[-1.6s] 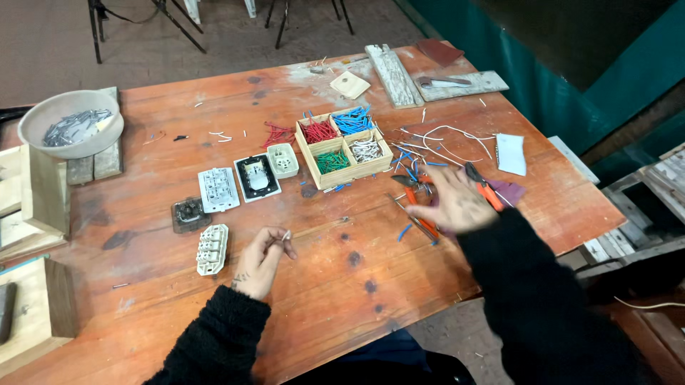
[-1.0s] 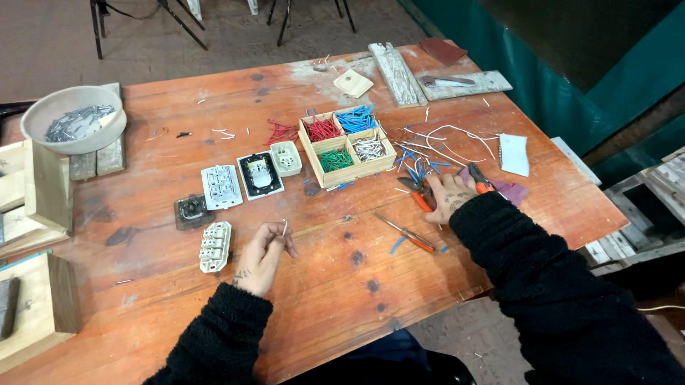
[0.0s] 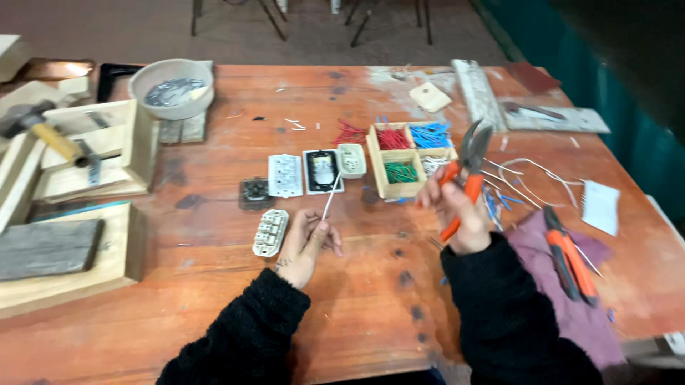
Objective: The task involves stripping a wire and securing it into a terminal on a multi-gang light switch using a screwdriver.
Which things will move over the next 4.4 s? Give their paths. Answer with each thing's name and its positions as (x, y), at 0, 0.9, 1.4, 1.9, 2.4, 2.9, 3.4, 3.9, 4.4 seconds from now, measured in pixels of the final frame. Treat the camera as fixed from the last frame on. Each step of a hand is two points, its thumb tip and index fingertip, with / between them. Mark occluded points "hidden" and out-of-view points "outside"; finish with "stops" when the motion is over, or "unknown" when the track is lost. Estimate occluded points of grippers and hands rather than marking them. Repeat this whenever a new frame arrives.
short white wire: (332, 196) (324, 200) (333, 230) (326, 231) (326, 228) (336, 216) (333, 217) (349, 228) (351, 226)
orange-handled pruning shears: (467, 180) (395, 212) (399, 219) (404, 221) (409, 221) (385, 223) (367, 241) (363, 249) (365, 251)
left hand: (323, 224)/(327, 216) (315, 220)/(319, 210) (366, 257)/(339, 261) (372, 258)/(344, 254) (353, 244)/(344, 247) (328, 222)/(333, 216) (332, 225)/(334, 216) (341, 242)/(334, 230) (340, 243)/(333, 242)
right hand: (450, 187)/(437, 175) (385, 224)/(371, 222) (392, 225)/(375, 207) (390, 228)/(382, 217) (396, 229)/(385, 218) (368, 235)/(370, 226) (359, 249)/(361, 227) (355, 259)/(355, 233) (360, 262)/(358, 236)

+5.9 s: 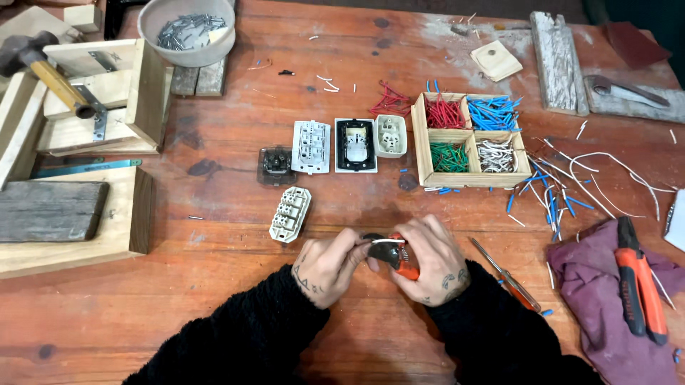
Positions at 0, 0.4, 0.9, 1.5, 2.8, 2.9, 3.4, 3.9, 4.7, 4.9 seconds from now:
short white wire: (380, 241) (382, 236) (382, 226) (384, 227) (379, 228) (383, 231) (367, 216) (383, 226) stops
orange-handled pruning shears: (397, 257) (399, 255) (396, 252) (399, 255) (401, 248) (409, 240) (397, 249) stops
left hand: (371, 245)/(368, 249) (372, 246)/(372, 259) (371, 238)/(371, 230) (368, 245)/(367, 242) (364, 244)/(379, 238) (366, 246)/(379, 235) (359, 232)/(361, 228) (373, 243)/(373, 238) (369, 243)/(370, 242) (366, 244)/(374, 238)
right hand: (393, 263)/(394, 235) (389, 266)/(387, 239) (392, 264)/(392, 236) (394, 267)/(397, 242) (387, 263)/(380, 254) (391, 255)/(385, 241) (387, 260)/(392, 231) (385, 263)/(390, 233) (382, 267)/(384, 239) (384, 268)/(377, 240)

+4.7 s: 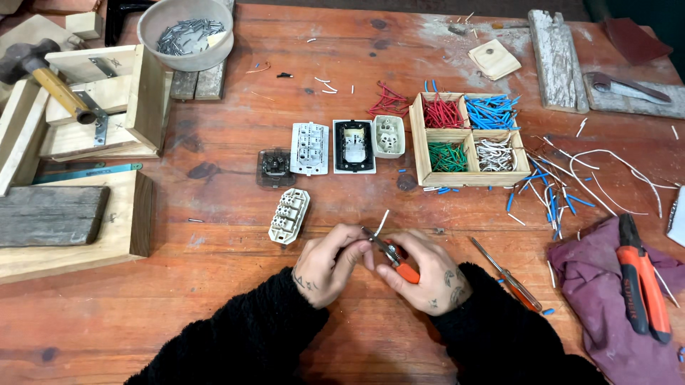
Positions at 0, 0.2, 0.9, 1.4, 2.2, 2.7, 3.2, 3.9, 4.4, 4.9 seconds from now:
short white wire: (380, 226) (381, 229) (377, 231) (376, 231) (377, 235) (376, 234) (381, 230) (370, 239) (379, 255) (355, 237)
orange-handled pruning shears: (394, 257) (398, 255) (395, 261) (396, 258) (399, 258) (401, 257) (401, 253) (390, 264) (573, 201) (533, 197)
left hand: (367, 244)/(368, 244) (364, 246)/(372, 239) (368, 250)/(373, 249) (365, 253)/(371, 252) (365, 259)/(377, 256) (366, 261)/(376, 257) (370, 260)/(368, 260) (365, 257)/(352, 267) (374, 276)/(366, 284) (347, 248)/(369, 237)
right hand: (381, 269)/(382, 241) (383, 270)/(375, 242) (380, 274)/(377, 255) (383, 274)/(376, 261) (379, 278)/(379, 241) (384, 280)/(382, 230) (385, 271)/(384, 238) (386, 279)/(373, 248) (550, 207)/(561, 183) (509, 211)/(509, 172)

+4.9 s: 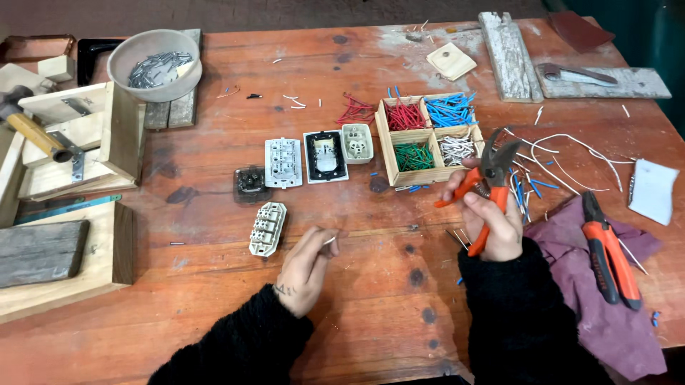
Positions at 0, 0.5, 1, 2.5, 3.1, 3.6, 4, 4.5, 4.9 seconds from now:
short white wire: (330, 241) (343, 232) (356, 223) (364, 219) (362, 223) (363, 220) (360, 222) (359, 226) (361, 231)
orange-handled pruning shears: (487, 184) (390, 234) (380, 239) (384, 243) (385, 246) (385, 248) (382, 247) (382, 252) (384, 255)
left hand: (322, 253)/(343, 239) (324, 225)/(330, 241) (352, 237)/(350, 223) (352, 240)/(346, 235) (352, 237)/(348, 240) (352, 240)/(350, 244) (354, 238)/(345, 238) (353, 244)/(347, 254) (359, 249)/(358, 271)
right hand: (467, 200)/(464, 163) (383, 248)/(384, 209) (377, 256)/(374, 217) (375, 262)/(374, 223) (377, 264)/(374, 227) (378, 263)/(375, 229) (376, 262)/(373, 228) (373, 267)/(370, 232) (375, 269)/(369, 236)

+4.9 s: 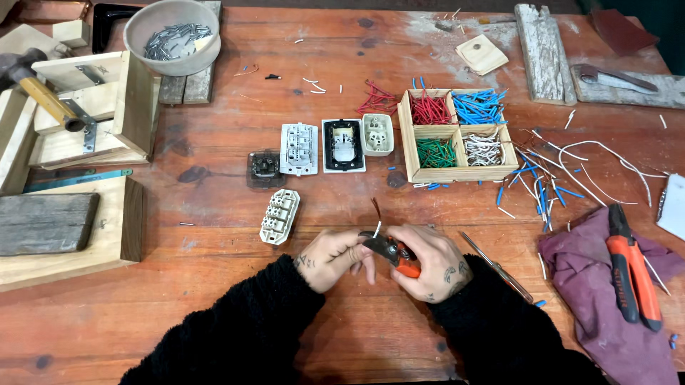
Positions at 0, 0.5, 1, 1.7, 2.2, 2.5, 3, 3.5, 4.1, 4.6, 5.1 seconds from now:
left hand: (375, 247)/(372, 268) (369, 248)/(379, 273) (376, 243)/(375, 247) (370, 240)/(379, 247) (372, 241)/(375, 242) (372, 240)/(377, 249) (370, 237)/(372, 238) (369, 241)/(367, 248) (368, 242)/(374, 238) (370, 241)/(371, 248) (367, 237)/(381, 241)
right hand: (387, 266)/(384, 232) (388, 266)/(384, 234) (392, 263)/(388, 231) (390, 257)/(388, 223) (390, 257)/(389, 224) (388, 261)/(389, 228) (389, 253)/(390, 219) (387, 258)/(387, 226) stops

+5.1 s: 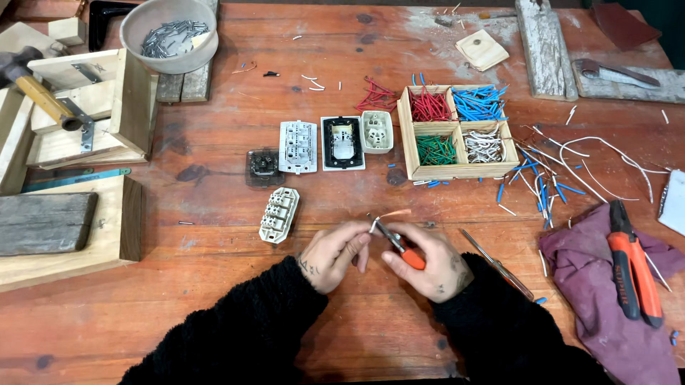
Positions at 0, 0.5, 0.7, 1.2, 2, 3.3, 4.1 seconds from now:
orange-handled pruning shears: (399, 244) (394, 242) (394, 244) (392, 246) (394, 246) (398, 243) (413, 228)
right hand: (383, 256)/(382, 226) (381, 254)/(385, 219) (381, 255)/(384, 220) (383, 257)/(384, 224) (385, 261)/(386, 226) (382, 253)/(384, 222) (393, 236)/(397, 212)

